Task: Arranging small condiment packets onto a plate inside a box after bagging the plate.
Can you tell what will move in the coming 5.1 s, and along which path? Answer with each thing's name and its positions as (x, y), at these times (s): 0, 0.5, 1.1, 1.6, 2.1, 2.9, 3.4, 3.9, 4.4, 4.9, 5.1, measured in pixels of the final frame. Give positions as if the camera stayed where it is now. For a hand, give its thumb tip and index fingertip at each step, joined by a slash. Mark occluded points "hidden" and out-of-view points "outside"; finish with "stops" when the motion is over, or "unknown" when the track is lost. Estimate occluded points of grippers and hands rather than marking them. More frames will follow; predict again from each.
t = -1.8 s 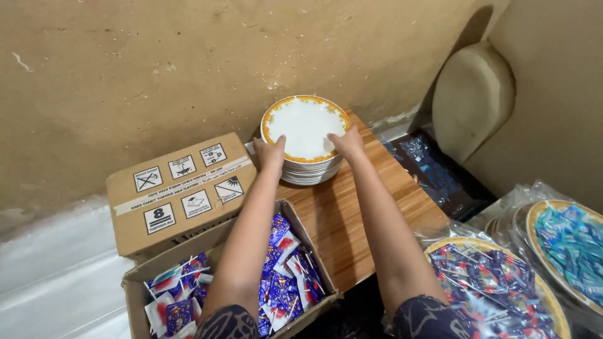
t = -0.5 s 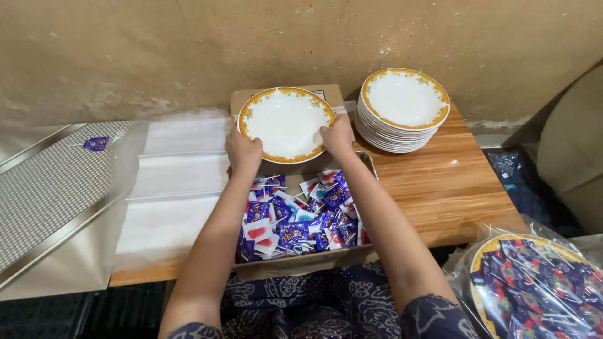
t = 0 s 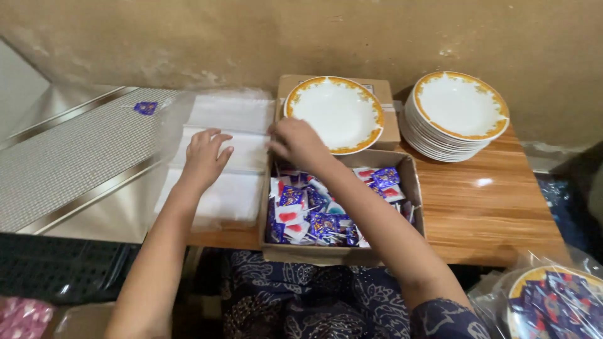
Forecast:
white plate with gold rim: (334, 115) (334, 115) (334, 115) (334, 115) (334, 115) (334, 115) (334, 115) (334, 115) (334, 120) stops
clear plastic bag: (219, 160) (217, 168) (206, 154) (236, 88) (331, 105) (332, 110) (334, 106) (334, 99) (333, 77) stops
left hand: (230, 147)/(229, 139) (221, 208)/(214, 181) (193, 163)/(196, 148) (229, 113)/(240, 95) (294, 106)/(303, 98) (320, 125)/(323, 114) (333, 124)/(326, 124) (300, 106)/(302, 104) (288, 82)/(289, 70) (299, 85)/(300, 72) (299, 83)/(298, 72)
right hand: (267, 145)/(270, 133) (250, 209)/(238, 188) (229, 117)/(227, 116) (293, 52)/(286, 48) (373, 91)/(371, 86) (345, 118)/(344, 119) (341, 124)/(347, 122) (374, 108)/(371, 106) (375, 78)/(381, 65) (369, 79)/(372, 76) (372, 77)/(375, 74)

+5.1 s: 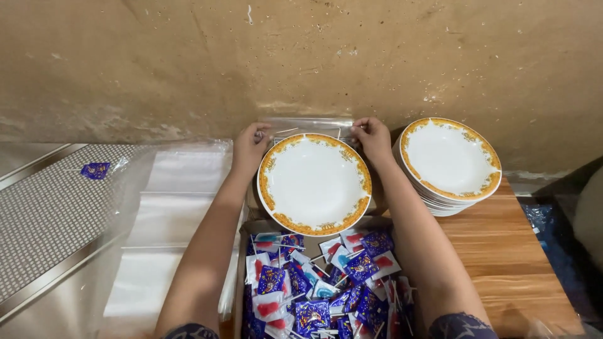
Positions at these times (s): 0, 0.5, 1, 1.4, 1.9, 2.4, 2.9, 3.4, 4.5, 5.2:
white plate with gold rim: (314, 184) (314, 191) (314, 190) (316, 196) (319, 191) (316, 214) (316, 212) (316, 210) (314, 201) (314, 201)
clear plastic bag: (309, 129) (309, 152) (311, 157) (311, 163) (315, 173) (316, 204) (316, 207) (315, 206) (314, 201) (314, 201)
left hand: (272, 138)/(270, 126) (266, 158)/(269, 148) (264, 165)/(256, 152) (264, 182)/(256, 168) (270, 204)/(254, 189) (250, 227)/(252, 212) (255, 226)/(266, 213) (257, 227)/(273, 217) (294, 288)/(295, 260) (298, 296)/(302, 281)
right hand: (352, 129)/(355, 125) (354, 155)/(350, 147) (353, 163)/(357, 153) (357, 182)/(372, 164) (362, 182)/(378, 166) (364, 201)/(364, 201) (388, 208)/(369, 207) (381, 214)/(357, 204) (322, 295)/(317, 275) (328, 287)/(329, 278)

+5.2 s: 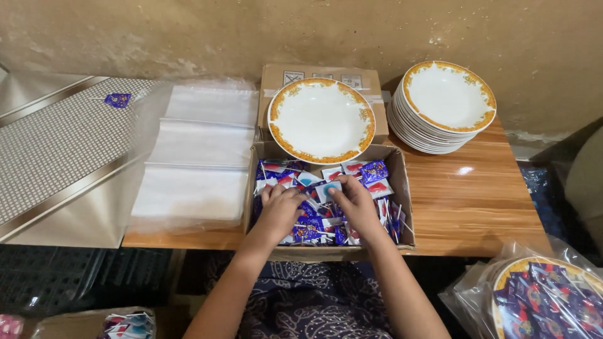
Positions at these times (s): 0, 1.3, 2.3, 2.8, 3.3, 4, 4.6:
purple lollipop packet: (328, 192) (342, 183) (353, 158) (325, 142) (320, 110) (326, 109) (326, 109)
purple lollipop packet: hidden (322, 182) (307, 162) (308, 163) (317, 169) (311, 132) (316, 107)
left hand: (302, 211)/(306, 200) (303, 193)/(304, 179) (301, 197)/(304, 193) (286, 190)/(292, 180) (289, 189)/(294, 185) (298, 142)/(294, 148) (315, 126)/(300, 126)
right hand: (330, 193)/(331, 186) (345, 182)/(346, 174) (360, 175)/(364, 150) (344, 152)/(344, 150) (332, 135)/(333, 132) (365, 147)/(366, 146) (365, 149)/(365, 149)

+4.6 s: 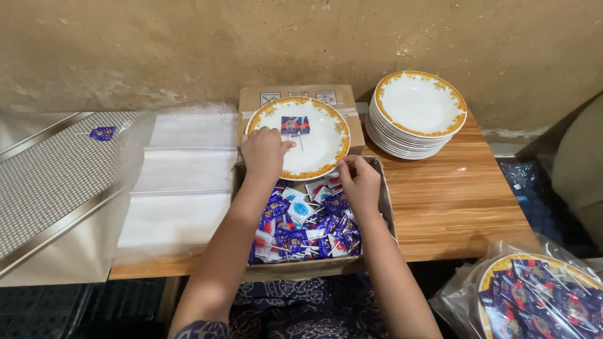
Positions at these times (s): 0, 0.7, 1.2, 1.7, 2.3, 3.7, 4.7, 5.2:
purple lollipop packet: hidden hidden (298, 219) (303, 205) (331, 172) (320, 155) (309, 125) (309, 125)
left hand: (291, 143)/(276, 144) (282, 205)/(281, 200) (274, 198)/(281, 192) (284, 210)/(283, 197) (259, 197)/(260, 175) (273, 199)/(274, 200) (278, 205)/(280, 207) (265, 216)/(263, 218)
right hand: (339, 162)/(340, 162) (298, 213)/(298, 192) (299, 225)/(289, 215) (299, 211)/(293, 197) (330, 178)/(339, 168) (346, 157)/(349, 158) (344, 150)/(352, 150) (335, 205)/(331, 204)

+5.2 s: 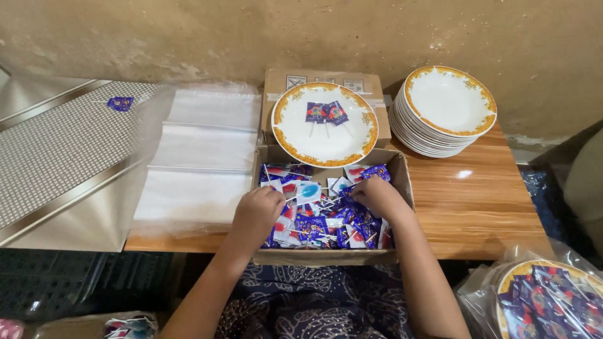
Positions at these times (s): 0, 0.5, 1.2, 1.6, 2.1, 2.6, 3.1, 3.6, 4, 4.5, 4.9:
purple lollipop packet: (308, 192) (283, 183) (302, 156) (307, 151) (294, 150) (295, 124) (305, 109) (305, 117) stops
purple lollipop packet: hidden hidden hidden (307, 204) (308, 203) (309, 204) (312, 199) (335, 185) (345, 180) (346, 217) (344, 213)
left hand: (285, 203)/(283, 204) (258, 201)/(256, 201) (274, 172)/(273, 172) (285, 162)/(283, 167) (280, 162)/(281, 162) (283, 142)/(282, 143) (305, 126)/(300, 120) (296, 189)/(294, 189) (312, 212)/(315, 204) (311, 215)/(310, 213) (306, 225)/(308, 216)
right hand: (356, 198)/(350, 196) (321, 229)/(320, 221) (307, 216)/(312, 212) (314, 213)/(316, 210) (316, 212)/(318, 209) (317, 212)/(320, 208) (321, 209)/(322, 204) (348, 182)/(347, 178) (358, 185)/(362, 169) (359, 219)/(360, 214) (367, 223)/(365, 221)

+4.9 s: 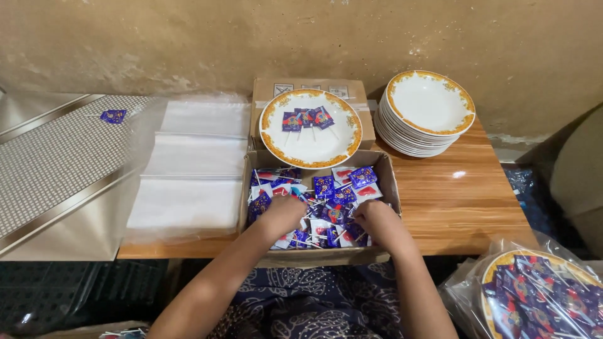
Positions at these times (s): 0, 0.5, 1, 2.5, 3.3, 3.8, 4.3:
purple lollipop packet: (334, 213) (338, 196) (338, 186) (322, 110) stops
purple lollipop packet: hidden (299, 195) (296, 194) (294, 193) (309, 161) (308, 134) (319, 136)
left hand: (298, 227)/(300, 219) (289, 208)/(291, 204) (268, 213)/(271, 209) (258, 214)/(258, 207) (287, 170)/(290, 169) (283, 145)/(288, 147) (295, 146)/(300, 148)
right hand: (357, 222)/(354, 220) (360, 209)/(357, 207) (363, 190)/(362, 185) (320, 142)/(325, 139) (313, 214)/(316, 212) stops

